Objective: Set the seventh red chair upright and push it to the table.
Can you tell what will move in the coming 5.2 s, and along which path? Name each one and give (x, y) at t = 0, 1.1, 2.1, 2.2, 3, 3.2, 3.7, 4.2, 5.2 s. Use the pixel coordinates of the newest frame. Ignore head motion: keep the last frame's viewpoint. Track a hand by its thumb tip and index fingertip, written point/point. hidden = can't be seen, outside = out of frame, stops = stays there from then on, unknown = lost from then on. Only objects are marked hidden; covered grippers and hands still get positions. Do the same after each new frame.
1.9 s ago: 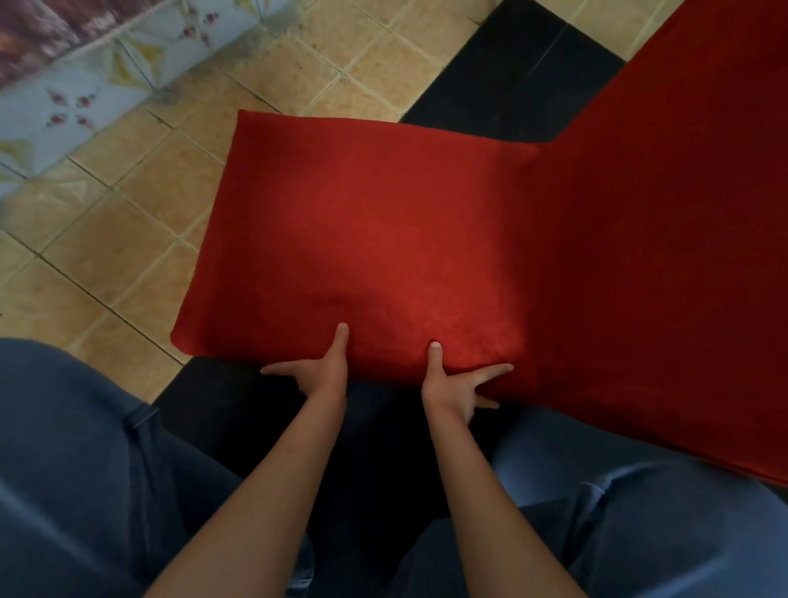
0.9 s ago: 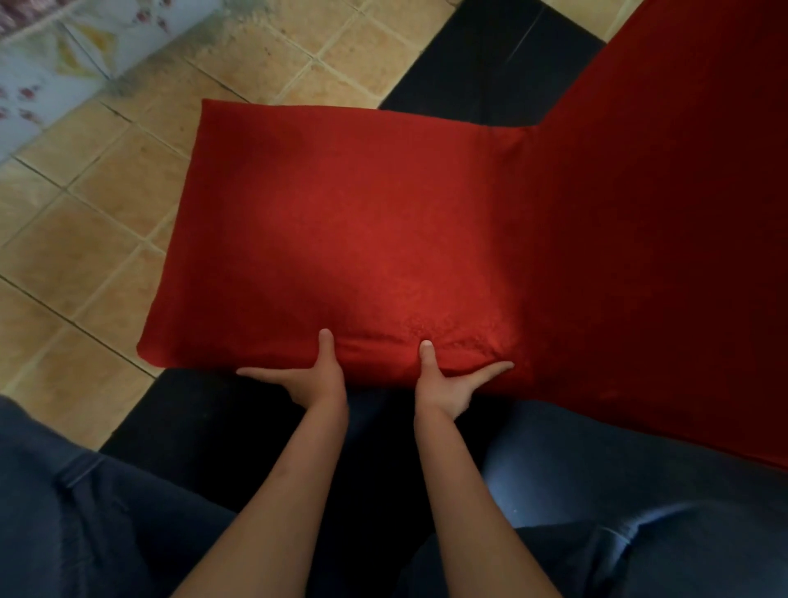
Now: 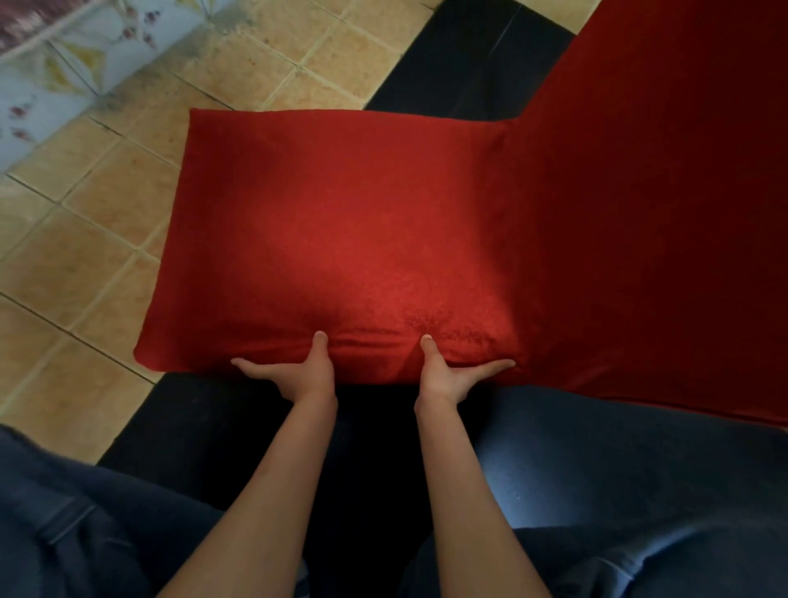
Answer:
red fabric-covered chair: (499, 247) (568, 206) (590, 295) (590, 315) (627, 210) (637, 207) (630, 214) (580, 81) (335, 86)
left hand: (322, 330)/(238, 359) (331, 327)/(200, 379) (80, 354)/outside (64, 326)/outside (131, 197)/outside (146, 194)/outside (149, 199)/outside outside outside
right hand: (420, 336)/(505, 363) (482, 319)/(602, 338) (366, 409)/(578, 466) (361, 398)/(576, 459) (390, 259)/(558, 313) (392, 247)/(559, 308) (358, 309)/(515, 281) (19, 311)/(252, 151) outside/(65, 191)

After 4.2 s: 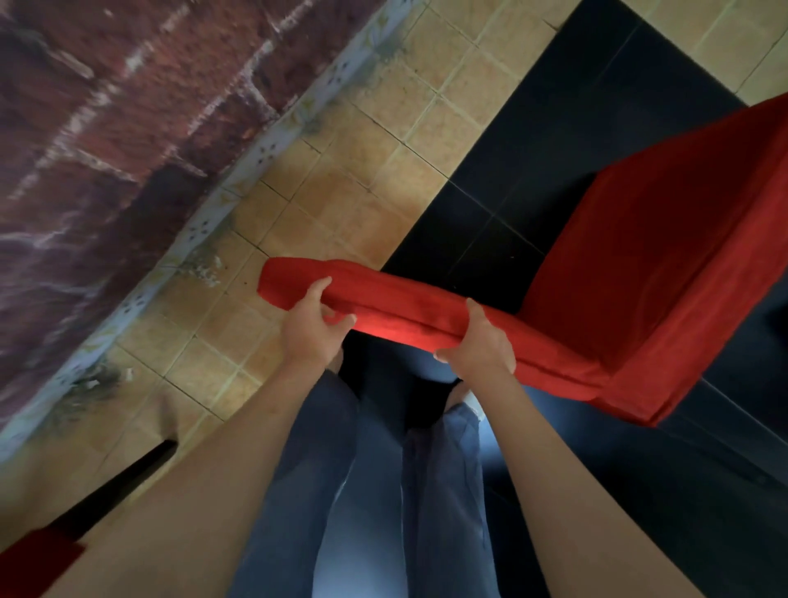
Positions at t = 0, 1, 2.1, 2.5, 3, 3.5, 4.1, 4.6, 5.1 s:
red fabric-covered chair: (566, 327) (509, 312) (523, 317) (534, 317) (591, 303) (751, 340) outside outside outside
left hand: (354, 313)/(327, 275) (309, 322)/(319, 257) (311, 321)/(316, 262) (307, 315)/(310, 269) (329, 289)/(296, 224) (389, 324)/(388, 224) (692, 543)/(676, 405) outside outside
right hand: (436, 351)/(472, 297) (370, 331)/(395, 283) (385, 327)/(403, 294) (402, 318)/(409, 302) (437, 309)/(450, 287) (552, 356)/(572, 314) outside outside outside

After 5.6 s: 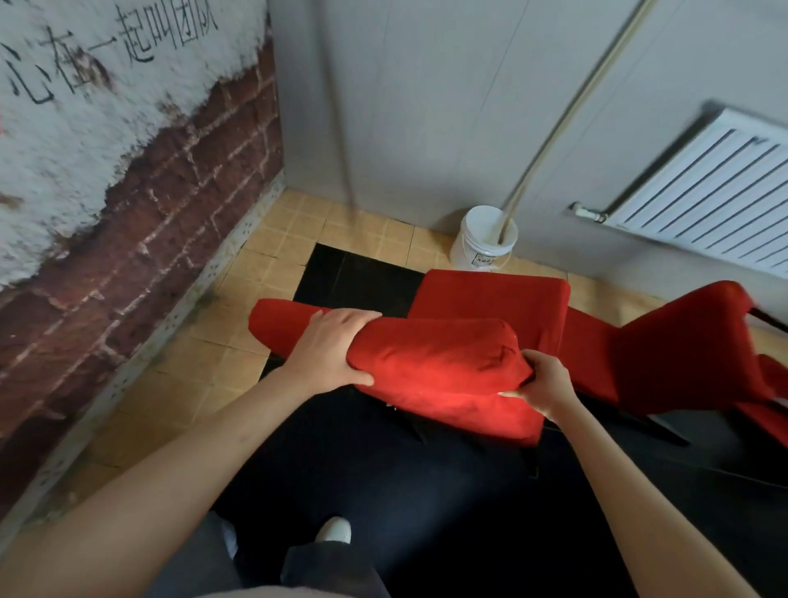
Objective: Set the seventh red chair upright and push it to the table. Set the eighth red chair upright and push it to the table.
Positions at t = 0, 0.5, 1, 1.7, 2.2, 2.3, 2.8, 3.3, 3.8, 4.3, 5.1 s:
red fabric-covered chair: (437, 351) (487, 370) (522, 380) (516, 400) (484, 422) (472, 417) (363, 404) (275, 406) (253, 408) (292, 314) (292, 314)
left hand: (380, 377)/(379, 313) (446, 399)/(448, 339) (478, 392)/(485, 340) (477, 387)/(493, 343) (443, 417)/(452, 373) (430, 419)/(438, 373) (312, 417)/(319, 364) (222, 427)/(227, 366) (275, 427)/(291, 345) (471, 416)/(479, 360) (672, 352)/(656, 320)
right hand: (496, 400)/(505, 371) (573, 425)/(606, 342) (614, 437)/(652, 372) (567, 487)/(602, 452) (540, 523)/(572, 478) (531, 520)/(563, 475) (430, 489)/(452, 436) (360, 463)/(380, 405) (383, 483)/(442, 409) (516, 486)/(573, 443) (703, 408)/(724, 385)

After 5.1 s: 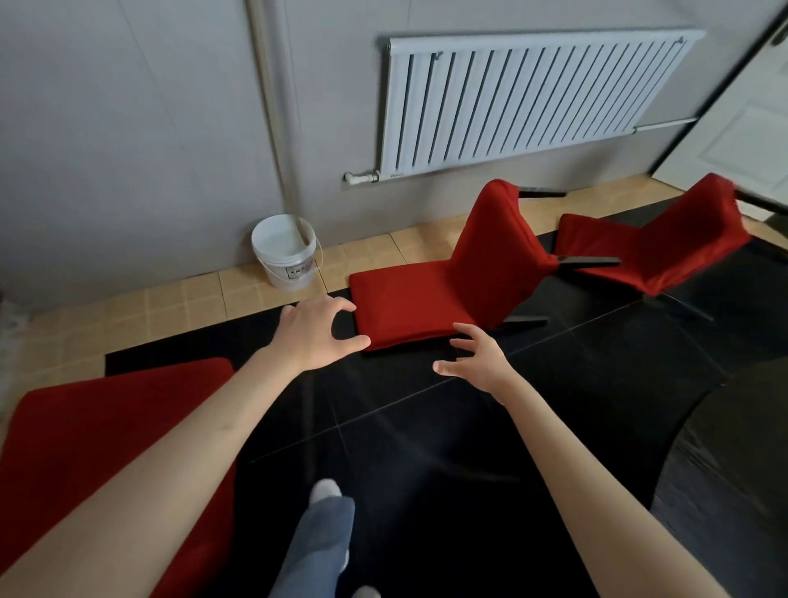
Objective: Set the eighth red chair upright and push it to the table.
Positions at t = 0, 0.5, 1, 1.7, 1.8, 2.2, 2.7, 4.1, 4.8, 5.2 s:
red fabric-covered chair: (468, 277) (468, 277) (468, 277) (468, 277) (468, 277) (468, 277) (468, 277) (456, 288) stops
left hand: (370, 336)/(355, 305) (397, 224)/(386, 208) (428, 207)/(412, 198) (417, 279)/(401, 275) (413, 294)/(397, 290) (409, 324)/(395, 320) (410, 335)/(387, 332) (411, 325)/(388, 345) stops
right hand: (431, 367)/(451, 323) (446, 258)/(463, 234) (469, 227)/(479, 213) (444, 282)/(452, 274) (441, 295)/(449, 288) (438, 316)/(449, 310) (438, 325)/(459, 319) (439, 322)/(471, 331) stops

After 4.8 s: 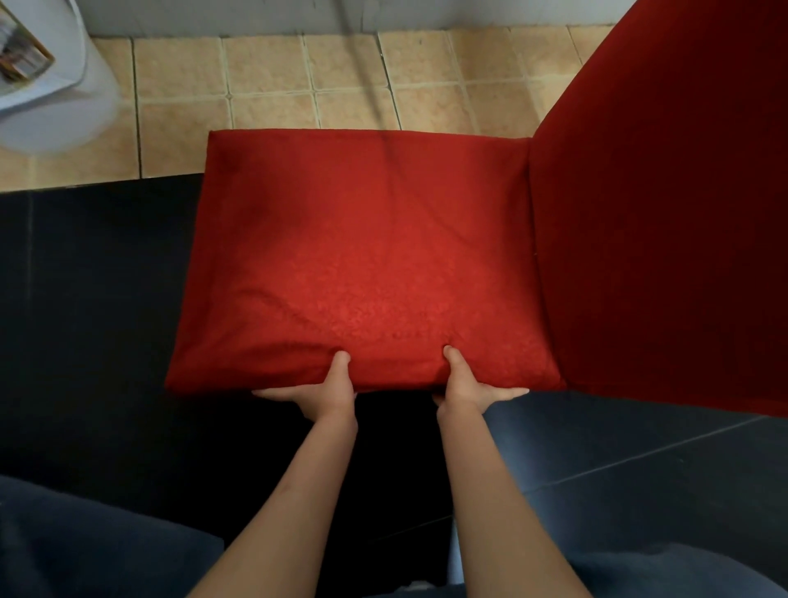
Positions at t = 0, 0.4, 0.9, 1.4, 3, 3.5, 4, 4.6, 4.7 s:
red fabric-covered chair: (529, 253) (529, 252) (528, 255) (534, 271) (526, 454) (565, 340) (557, 306) (549, 288) (565, 281)
left hand: (345, 349)/(258, 387) (343, 349)/(261, 390) (340, 347)/(255, 394) (321, 375)/(225, 441) outside outside (30, 254)/outside outside outside
right hand: (442, 347)/(519, 391) (442, 349)/(514, 391) (447, 349)/(514, 389) (455, 373)/(539, 417) outside unknown

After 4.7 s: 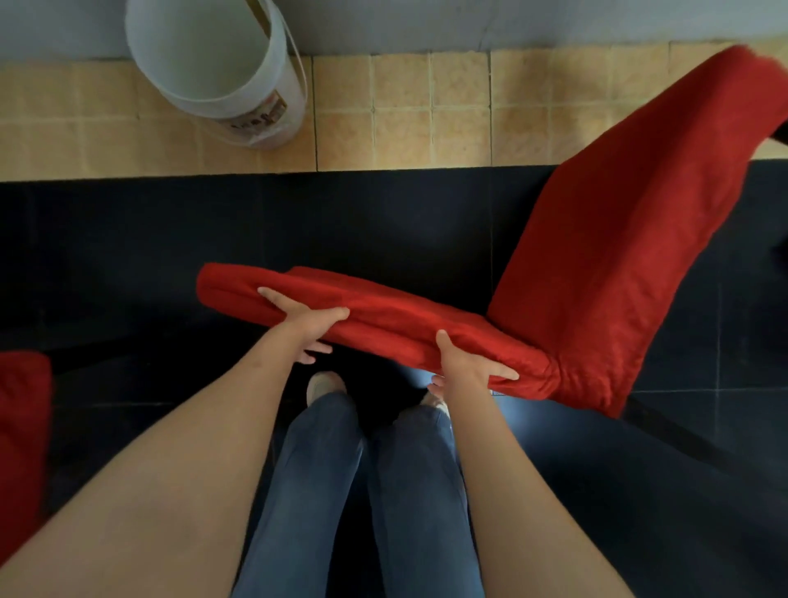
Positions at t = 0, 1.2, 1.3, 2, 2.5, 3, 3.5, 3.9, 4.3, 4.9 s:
red fabric-covered chair: (529, 321) (467, 300) (464, 298) (463, 302) (459, 300) (461, 288) (539, 291) (666, 376) outside outside
left hand: (350, 309)/(266, 292) (261, 319)/(268, 264) (258, 324)/(267, 267) (268, 328)/(260, 268) (269, 320)/(256, 275) (249, 291)/(224, 214) (235, 272)/(231, 232) (280, 340)/(255, 266) (367, 439)/(350, 377) (700, 568)/(550, 340)
right hand: (441, 328)/(507, 376) (313, 334)/(339, 269) (311, 335)/(338, 268) (311, 340)/(334, 277) (321, 329)/(342, 298) (330, 303)/(351, 267) (372, 339)/(399, 291) (466, 421)/(494, 351) (662, 587)/(688, 486) outside

